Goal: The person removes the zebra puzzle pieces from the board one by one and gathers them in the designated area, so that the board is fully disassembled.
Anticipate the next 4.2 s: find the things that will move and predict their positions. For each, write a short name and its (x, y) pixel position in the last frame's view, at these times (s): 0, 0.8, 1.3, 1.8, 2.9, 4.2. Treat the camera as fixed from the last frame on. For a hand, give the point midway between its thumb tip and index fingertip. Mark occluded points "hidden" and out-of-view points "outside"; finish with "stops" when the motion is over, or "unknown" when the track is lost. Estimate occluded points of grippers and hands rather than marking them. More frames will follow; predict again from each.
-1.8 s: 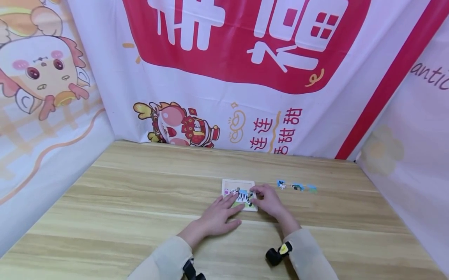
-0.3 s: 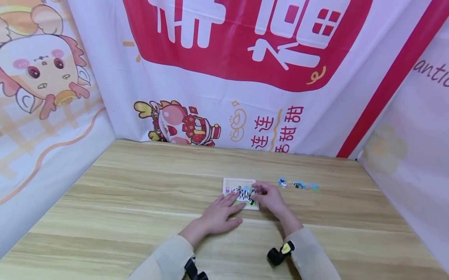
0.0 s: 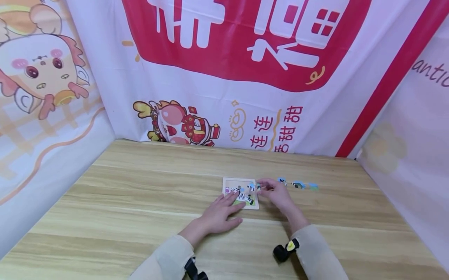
zebra puzzle piece with blue and green edge: (254, 187) (287, 183) (308, 187) (321, 194) (318, 201) (318, 202)
right hand: (254, 186) (288, 182) (310, 185) (321, 194) (317, 201) (320, 193)

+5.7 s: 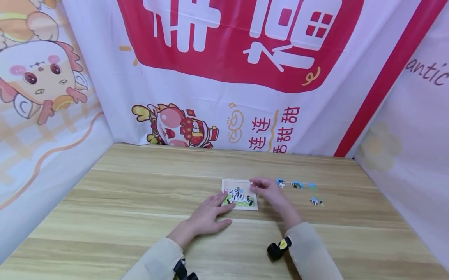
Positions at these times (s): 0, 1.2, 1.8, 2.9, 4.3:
black-and-white striped puzzle piece: (240, 194) (240, 194) (239, 193) (247, 185) (301, 189)
right hand: (247, 184) (238, 193) (238, 192) (246, 184) (301, 188)

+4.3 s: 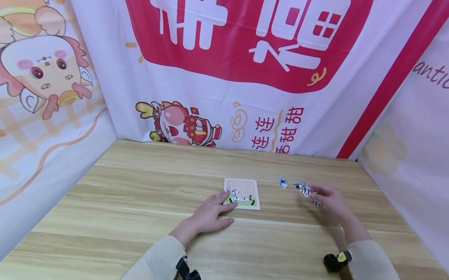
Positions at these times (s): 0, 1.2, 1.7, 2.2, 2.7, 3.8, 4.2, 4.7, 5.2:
black-and-white striped puzzle piece: (304, 190) (304, 198) stops
right hand: (304, 189) (302, 197) (302, 196) (305, 192) (307, 189) (264, 177) (248, 180) (236, 189) (232, 191)

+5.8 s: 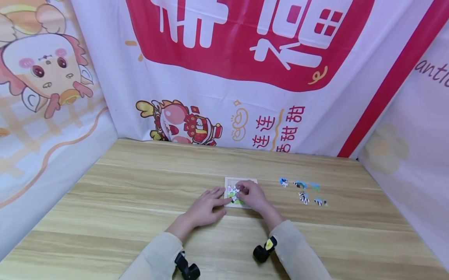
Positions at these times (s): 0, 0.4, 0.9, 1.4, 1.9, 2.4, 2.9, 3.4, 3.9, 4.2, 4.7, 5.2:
zebra puzzle piece with pink muzzle: (233, 189) (233, 189) (233, 189) (234, 187) (247, 182) (266, 180) (285, 183) (289, 189) (289, 193) stops
right hand: (232, 190) (232, 191) (232, 191) (232, 188) (247, 181) (263, 180) (282, 183) (288, 190) stops

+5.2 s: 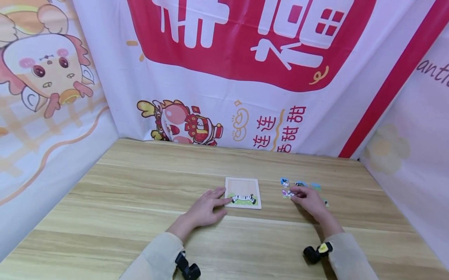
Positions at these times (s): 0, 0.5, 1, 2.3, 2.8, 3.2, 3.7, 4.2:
right hand: (287, 193) (289, 189) (288, 186) (250, 201) stops

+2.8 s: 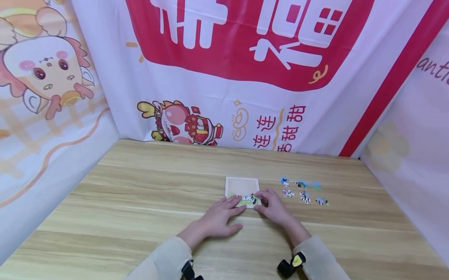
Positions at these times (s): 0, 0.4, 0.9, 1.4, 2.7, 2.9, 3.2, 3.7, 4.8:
green corner puzzle piece with zebra hoof: (253, 199) (252, 198) (252, 198) (252, 199) (292, 191) (305, 193) (318, 198) (331, 208) (328, 216)
right hand: (250, 201) (251, 201) (251, 200) (250, 199) (291, 191) (304, 193) (317, 197) (329, 209) (325, 214)

